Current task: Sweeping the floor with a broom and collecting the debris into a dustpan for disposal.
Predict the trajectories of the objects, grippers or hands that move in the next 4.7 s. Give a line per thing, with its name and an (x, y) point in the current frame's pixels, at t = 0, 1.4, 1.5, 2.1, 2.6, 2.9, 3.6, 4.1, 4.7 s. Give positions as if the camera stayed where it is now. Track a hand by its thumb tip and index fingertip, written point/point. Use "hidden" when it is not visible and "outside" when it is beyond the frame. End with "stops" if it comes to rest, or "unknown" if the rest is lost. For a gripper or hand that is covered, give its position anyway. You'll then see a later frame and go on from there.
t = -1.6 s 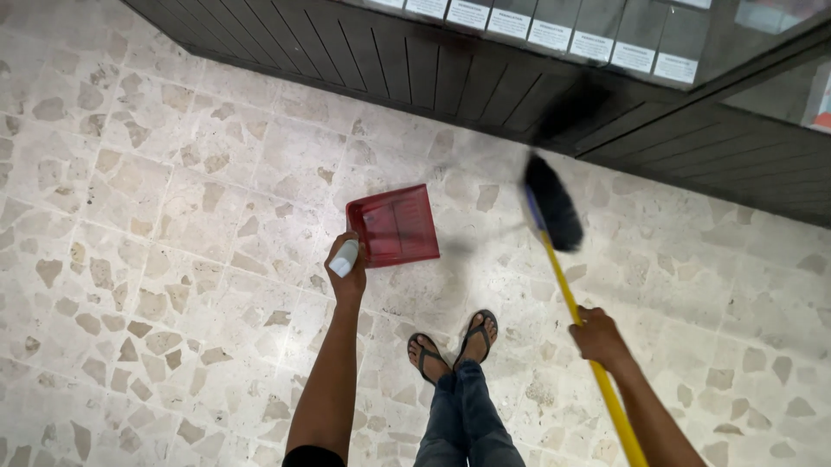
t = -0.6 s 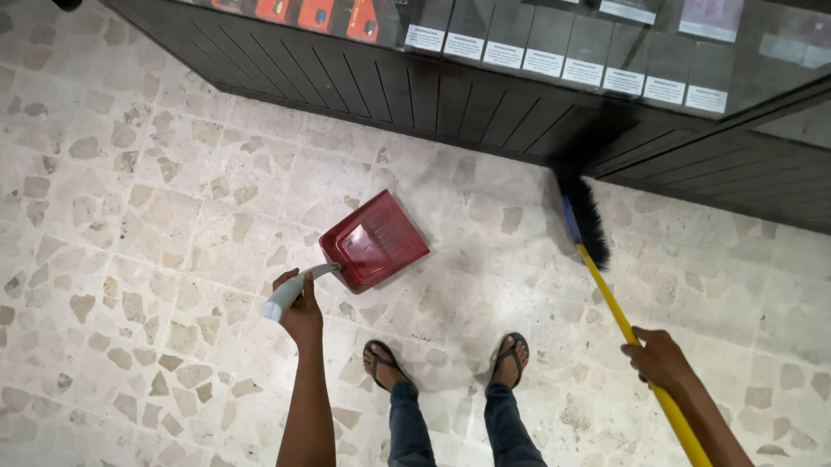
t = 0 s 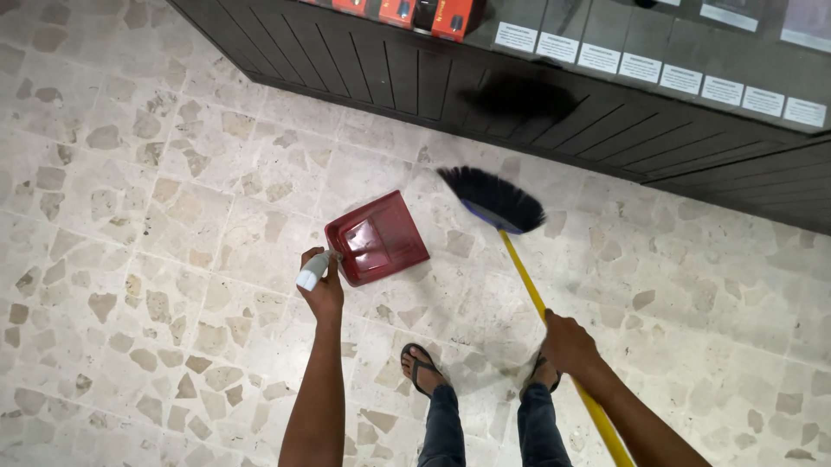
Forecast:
yellow-handled broom with black bristles: (535, 296) (435, 246) (440, 255) (551, 321) (493, 357) (417, 392) (570, 372) (373, 411) (335, 332)
red dustpan with long gray handle: (373, 241) (327, 286) (328, 288) (343, 318) (346, 324) (337, 335) (287, 343) (224, 360) (165, 384)
left hand: (334, 254)/(325, 250) (288, 326)/(279, 324) (286, 330)/(277, 328) (299, 346)/(289, 342) (316, 356)/(309, 350) (306, 354)/(298, 347) (232, 385)/(226, 378) (194, 391)/(186, 383) (119, 451)/(111, 446)
right hand: (550, 338)/(551, 312) (457, 279)/(451, 260) (461, 286)/(456, 269) (588, 394)/(583, 355) (503, 399)/(505, 378) (446, 439)/(442, 402) (588, 457)/(597, 443) outside/(393, 463) (355, 384)/(367, 353)

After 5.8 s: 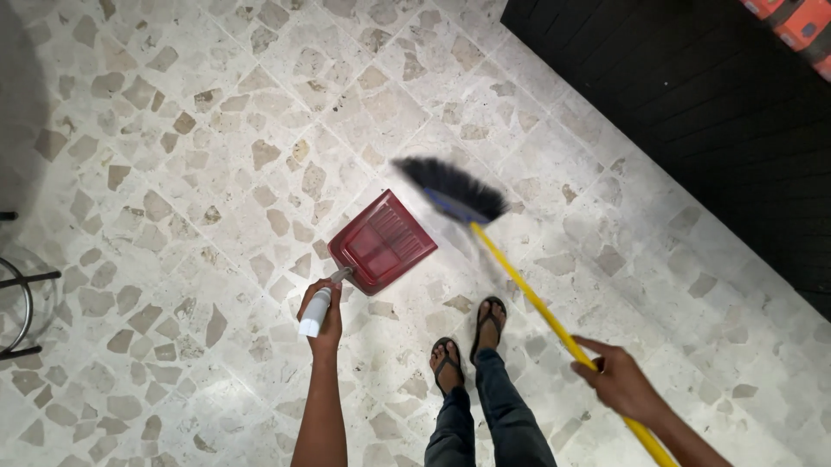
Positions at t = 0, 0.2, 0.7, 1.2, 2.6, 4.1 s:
yellow-handled broom with black bristles: (536, 302) (598, 237) (512, 221) (501, 191) (474, 120) outside
red dustpan with long gray handle: (378, 246) (377, 228) (381, 196) (370, 173) (275, 130) (218, 86)
left hand: (340, 286)/(335, 284) (340, 261)/(335, 262) (345, 226)/(340, 226) (319, 203)/(318, 210) (216, 161)/(216, 168) (178, 122)/(177, 126)
right hand: (574, 365)/(574, 338) (605, 274)/(609, 254) (526, 252)/(529, 244) (532, 232)/(534, 222) (476, 143)/(488, 128) outside

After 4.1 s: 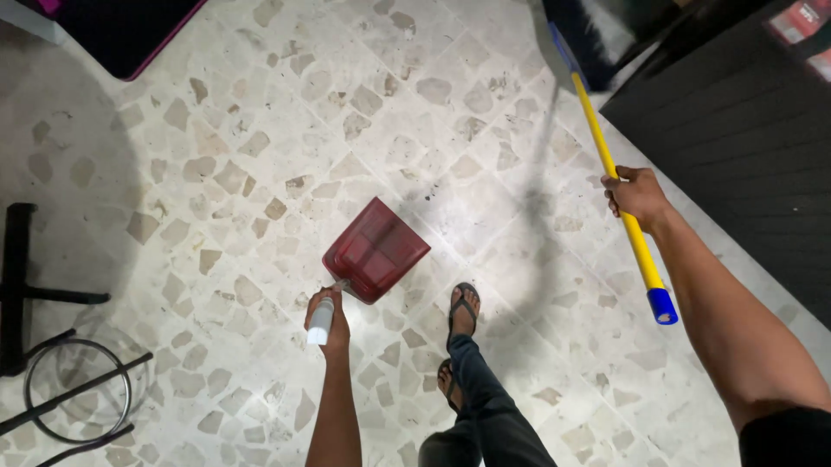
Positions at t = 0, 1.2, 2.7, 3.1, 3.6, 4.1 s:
yellow-handled broom with black bristles: (605, 156) (495, 128) (350, 65) (337, 136) (285, 185) (237, 9)
red dustpan with long gray handle: (373, 254) (295, 200) (168, 208) (174, 187) (158, 179) (114, 172)
left hand: (337, 297)/(335, 300) (245, 251)/(245, 253) (129, 250)/(125, 253) (139, 227)/(133, 231) (121, 210)/(123, 218) (78, 222)/(84, 232)
right hand: (602, 192)/(615, 179) (503, 162)/(514, 140) (357, 90)/(371, 76) (344, 152)/(354, 144) (343, 211)/(346, 202) (248, 41)/(260, 31)

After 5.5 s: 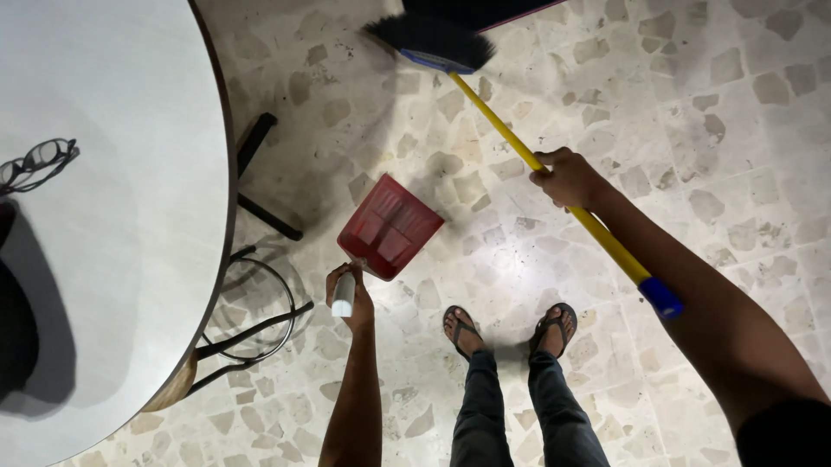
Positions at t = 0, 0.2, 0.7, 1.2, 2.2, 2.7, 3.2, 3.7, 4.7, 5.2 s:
yellow-handled broom with black bristles: (526, 154) (504, 206) (540, 283) (652, 237) (652, 313) (665, 297) (453, 447) (477, 433) outside outside
red dustpan with long gray handle: (387, 231) (379, 234) (374, 233) (368, 267) (405, 303) (390, 337) (355, 356) (366, 356) (419, 371) (420, 374)
left hand: (356, 266)/(349, 267) (351, 264)/(345, 270) (341, 273)/(337, 275) (319, 314)/(312, 312) (348, 352)/(340, 346) (323, 384)/(319, 380) (321, 384)/(314, 377) (325, 381)/(322, 373) (380, 383)/(378, 373) (380, 379)/(377, 373)
right hand: (533, 181)/(531, 162) (514, 228)/(516, 208) (635, 362)/(617, 328) (659, 266)/(652, 256) (665, 376)/(664, 343) (665, 333)/(659, 335) outside outside outside outside

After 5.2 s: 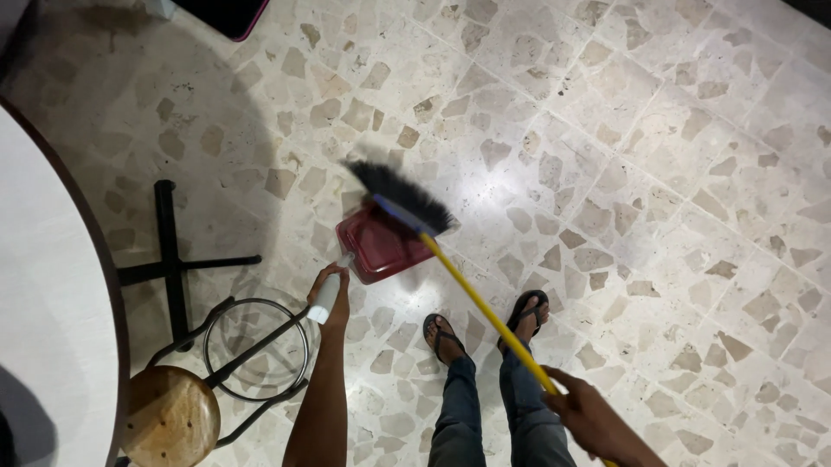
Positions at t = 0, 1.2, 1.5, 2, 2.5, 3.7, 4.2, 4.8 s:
yellow-handled broom with black bristles: (486, 309) (494, 324) (556, 320) outside (828, 419) outside outside outside
red dustpan with long gray handle: (380, 244) (415, 240) (440, 238) (546, 258) (611, 283) (557, 324) (502, 360) (507, 363)
left hand: (348, 271)/(343, 267) (386, 271)/(383, 265) (398, 274)/(395, 268) (495, 285)/(493, 280) (561, 305)/(559, 298) (492, 361)/(488, 353) (457, 396)/(453, 387) (460, 408)/(458, 395)
right hand: (544, 394)/(546, 372) (538, 393)/(534, 382) (596, 431)/(596, 409) (820, 435)/(829, 424) (824, 448)/(819, 442) outside outside outside

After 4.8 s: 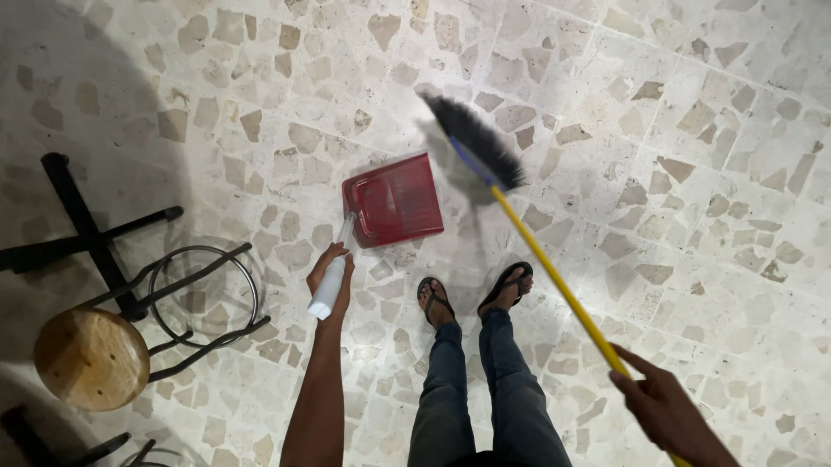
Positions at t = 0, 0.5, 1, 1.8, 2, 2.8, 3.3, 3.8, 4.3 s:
yellow-handled broom with black bristles: (556, 276) (665, 327) (447, 298) (540, 107) (479, 147) outside (340, 19) (308, 60) outside
red dustpan with long gray handle: (388, 204) (360, 230) (353, 237) (309, 188) (314, 173) (253, 105) (192, 82) (155, 57) (93, 20)
left hand: (350, 259)/(343, 247) (324, 274)/(318, 261) (314, 272)/(306, 262) (288, 237)/(278, 238) (294, 222)/(283, 222) (219, 170)/(215, 174) (183, 136)/(175, 136) (144, 112)/(142, 117) (75, 77)/(82, 90)
right hand: (610, 374)/(612, 354) (676, 401)/(672, 395) (507, 386)/(500, 364) (540, 139)/(545, 123) (505, 189)/(508, 172) outside (368, 58)/(382, 51) (402, 115)/(404, 99) outside

